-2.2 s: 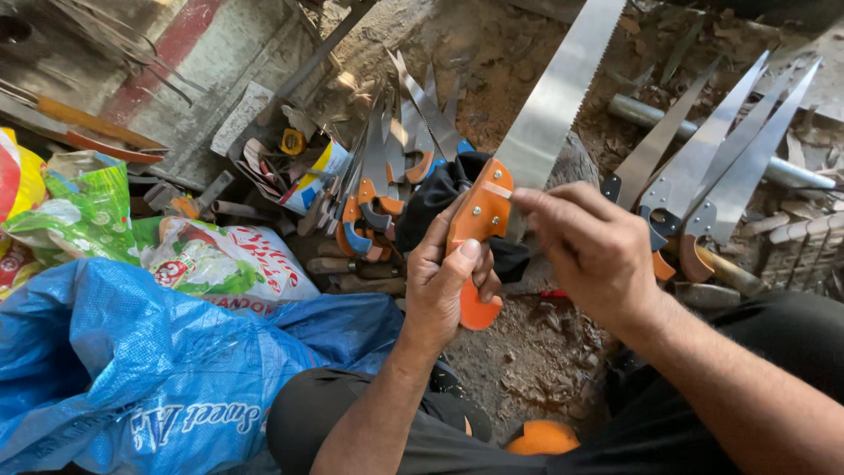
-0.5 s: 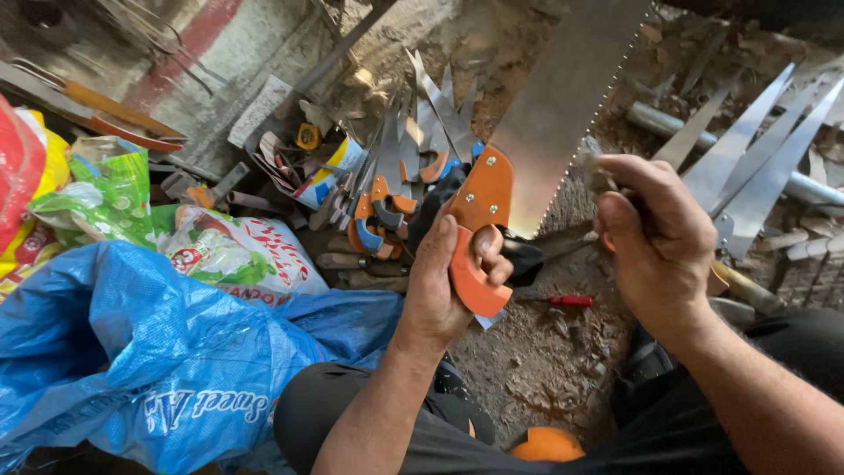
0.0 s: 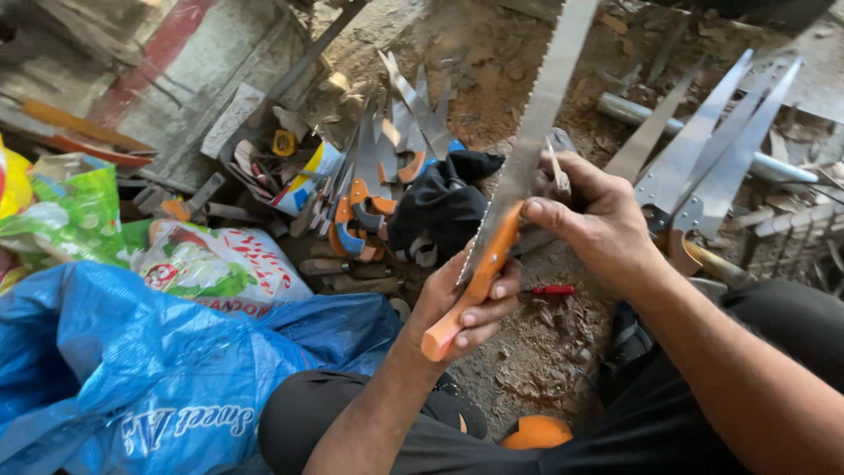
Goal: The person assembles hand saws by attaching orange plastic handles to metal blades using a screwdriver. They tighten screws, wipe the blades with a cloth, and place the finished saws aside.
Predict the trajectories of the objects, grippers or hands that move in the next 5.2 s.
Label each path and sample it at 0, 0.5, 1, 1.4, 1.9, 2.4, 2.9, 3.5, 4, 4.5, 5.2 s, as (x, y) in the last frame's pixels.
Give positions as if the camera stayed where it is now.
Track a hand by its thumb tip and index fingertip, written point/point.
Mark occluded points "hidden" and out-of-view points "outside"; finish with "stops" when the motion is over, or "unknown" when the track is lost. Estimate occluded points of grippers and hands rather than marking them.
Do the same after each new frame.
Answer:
hand saw with orange handle: (534, 125) (526, 128) (391, 127) (385, 137) (394, 145) (413, 151) (390, 155) (382, 154) (385, 153) (407, 159) (427, 166)
small knife with dark handle: (561, 181) (562, 186) (504, 230) (487, 240) (491, 251) (503, 259) (499, 266) (493, 265) (496, 269) stops
left hand: (464, 238)/(510, 246) (476, 283)/(535, 279) (471, 264)/(480, 214) (477, 264)/(479, 219) (467, 281)/(470, 222) (455, 294)/(459, 227) (443, 296)/(448, 214) (441, 292)/(443, 206) (439, 289)/(443, 210) (444, 298)/(456, 217) (449, 301)/(467, 247)
right hand: (532, 209)/(530, 170) (522, 198)/(531, 204) (528, 247)/(512, 220) (515, 260)/(488, 229) (518, 264)/(491, 240) (538, 269)/(494, 255) (531, 281)/(495, 260) (517, 285)/(493, 262) (521, 287)/(488, 268) (530, 289)/(492, 270) (528, 283)/(493, 271)

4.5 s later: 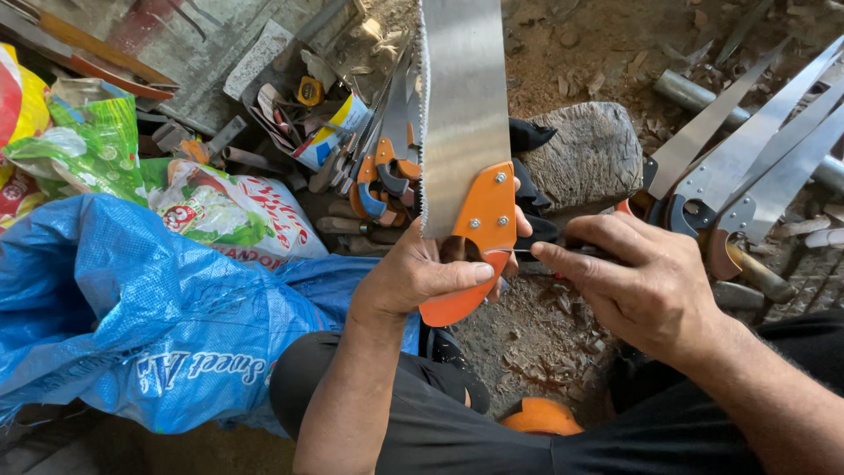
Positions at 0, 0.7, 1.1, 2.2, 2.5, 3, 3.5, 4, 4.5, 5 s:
hand saw with orange handle: (467, 113) (484, 125) (492, 128) (493, 128) (495, 126) (483, 122) (484, 118) (451, 106) (440, 104) (449, 108)
small knife with dark handle: (543, 251) (539, 254) (545, 244) (544, 245) (535, 252) (538, 251) (539, 237) (538, 218) (540, 220) (541, 226)
left hand: (486, 272)/(509, 186) (487, 276)/(514, 221) (487, 277)/(511, 224) (486, 276)/(503, 220) (489, 278)/(507, 223) (484, 273)/(505, 215) (492, 268)/(514, 218) (528, 250)/(531, 201) stops
right hand: (574, 274)/(539, 248) (571, 267)/(538, 250) (575, 263)/(537, 245) (575, 260)/(541, 242) (563, 267)/(534, 250) (566, 269)/(537, 251) (558, 258)/(536, 233) (560, 238)/(545, 213) (560, 239)/(542, 212) (559, 244)/(543, 220)

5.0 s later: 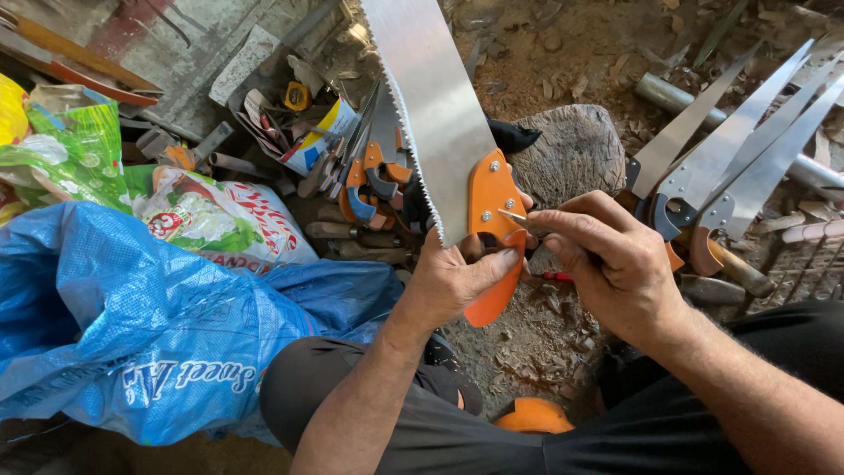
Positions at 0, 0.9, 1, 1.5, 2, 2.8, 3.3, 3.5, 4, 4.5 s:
hand saw with orange handle: (438, 106) (435, 105) (439, 107) (439, 106) (385, 115) (312, 168) (312, 164) (311, 165) (316, 162) (319, 157)
small knife with dark handle: (531, 224) (531, 222) (531, 226) (532, 225) (533, 231) (517, 262) stops
left hand: (517, 251)/(518, 200) (516, 251)/(516, 194) (516, 251)/(519, 198) (517, 254)/(520, 200) (501, 231)/(496, 181) (504, 246)/(481, 175) (509, 240)/(484, 176) stops
right hand: (549, 241)/(534, 217) (553, 240)/(533, 216) (552, 244)/(534, 221) (553, 240)/(535, 217) (542, 254)/(536, 226) (517, 288)/(513, 250) (514, 282)/(511, 247) stops

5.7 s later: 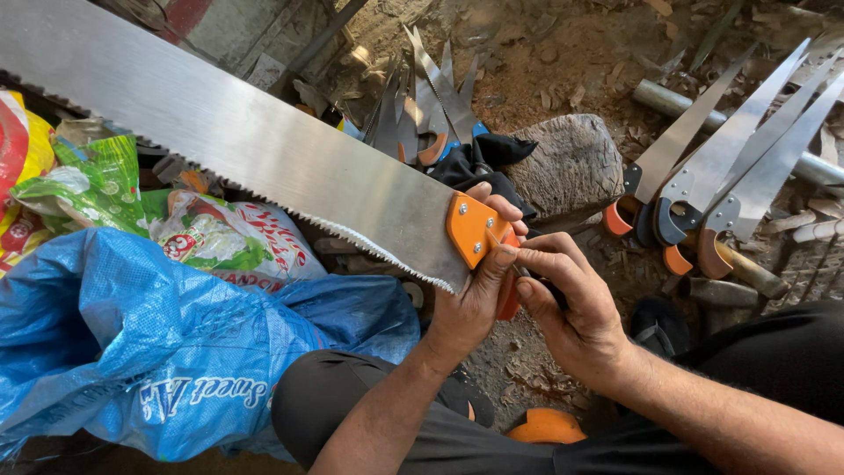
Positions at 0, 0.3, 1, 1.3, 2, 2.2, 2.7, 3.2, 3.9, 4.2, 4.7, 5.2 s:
hand saw with orange handle: (326, 174) (343, 156) (429, 127) (455, 130) (415, 124) (401, 115) (401, 199) (396, 220) (405, 241) (415, 243) stops
small knife with dark handle: (524, 267) (531, 266) (533, 228) (535, 239) (550, 224) (529, 243) (642, 158) (642, 164) (551, 201) (532, 211) (521, 220) (527, 214)
left hand: (511, 249)/(486, 189) (509, 249)/(492, 188) (516, 257)/(502, 185) (522, 263)/(515, 193) (493, 234)/(485, 177) (482, 210)/(480, 170) (454, 213)/(474, 151) (453, 187)/(451, 141) (459, 202)/(435, 154) (477, 210)/(444, 160) (499, 216)/(453, 165) (499, 215)/(449, 164)
right hand: (518, 287)/(509, 257) (524, 281)/(515, 252) (560, 242)/(537, 212) (557, 252)/(541, 227) (527, 254)/(526, 237) (508, 279)/(503, 246) (630, 175)/(621, 144) (615, 168)/(621, 136) (554, 208)/(553, 197) (541, 214)/(541, 201) (536, 222)/(535, 216) (538, 213)/(539, 203)

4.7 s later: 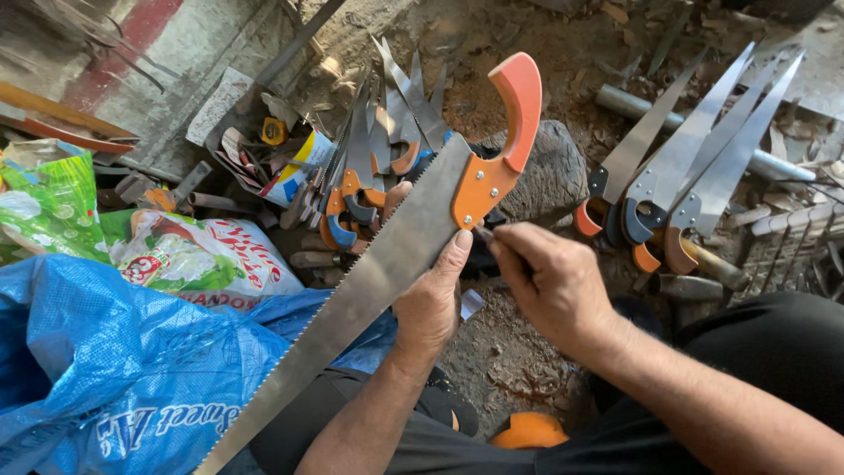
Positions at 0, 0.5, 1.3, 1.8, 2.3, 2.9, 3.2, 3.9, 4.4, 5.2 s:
hand saw with orange handle: (380, 269) (378, 269) (374, 265) (373, 271) (372, 270) (371, 269) (371, 270) (370, 271) (371, 276) (363, 274)
small knife with dark handle: (488, 236) (493, 230) (508, 205) (504, 217) (492, 227) (493, 222) (489, 226) (479, 235) (479, 244) (483, 235)
right hand: (502, 238)/(501, 232) (504, 229)/(504, 219) (513, 226)/(514, 218) (508, 224)/(510, 213) (500, 234)/(500, 225) (497, 244)/(496, 238) (495, 240)/(495, 230) (489, 247)/(489, 237) (486, 248)/(486, 238) (495, 246)/(497, 236)

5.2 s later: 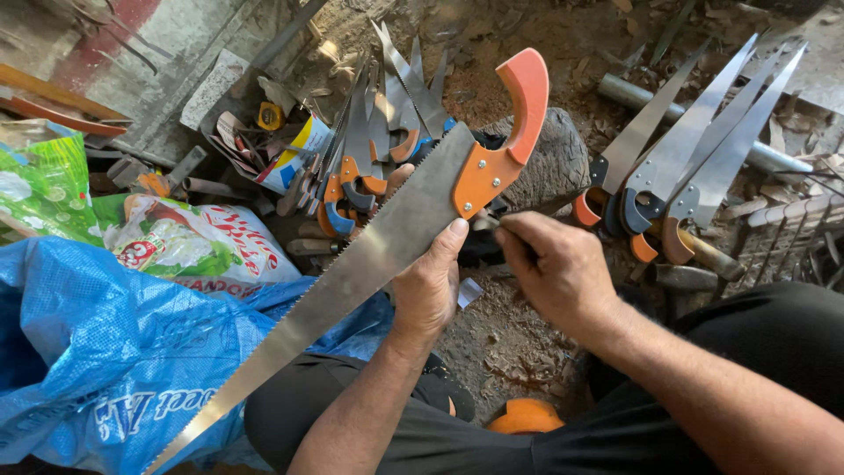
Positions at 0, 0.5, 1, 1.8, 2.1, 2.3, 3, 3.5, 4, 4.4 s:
hand saw with orange handle: (367, 260) (374, 255) (380, 240) (388, 246) (389, 250) (396, 251) (374, 237) (372, 245) (281, 204) (245, 203)
small knife with dark handle: (491, 224) (517, 211) (576, 177) (525, 208) (581, 194) (570, 203) (552, 201) (563, 203) (577, 167) (536, 248)
left hand: (459, 225)/(411, 169) (456, 226)/(416, 167) (448, 226)/(440, 196) (448, 227)/(449, 201) (452, 231)/(454, 207) (462, 239)/(467, 217) (457, 230)/(454, 207) (472, 236)/(474, 220) (343, 180)/(344, 169) (317, 190)/(309, 182)
right hand: (503, 236)/(505, 225) (521, 228)/(523, 219) (577, 196)/(590, 171) (535, 222)/(532, 212) (544, 209)/(544, 184) (535, 211)/(533, 181) (543, 210)/(538, 183) (550, 208)/(547, 199) (574, 175)/(576, 150) (532, 274)/(524, 259)

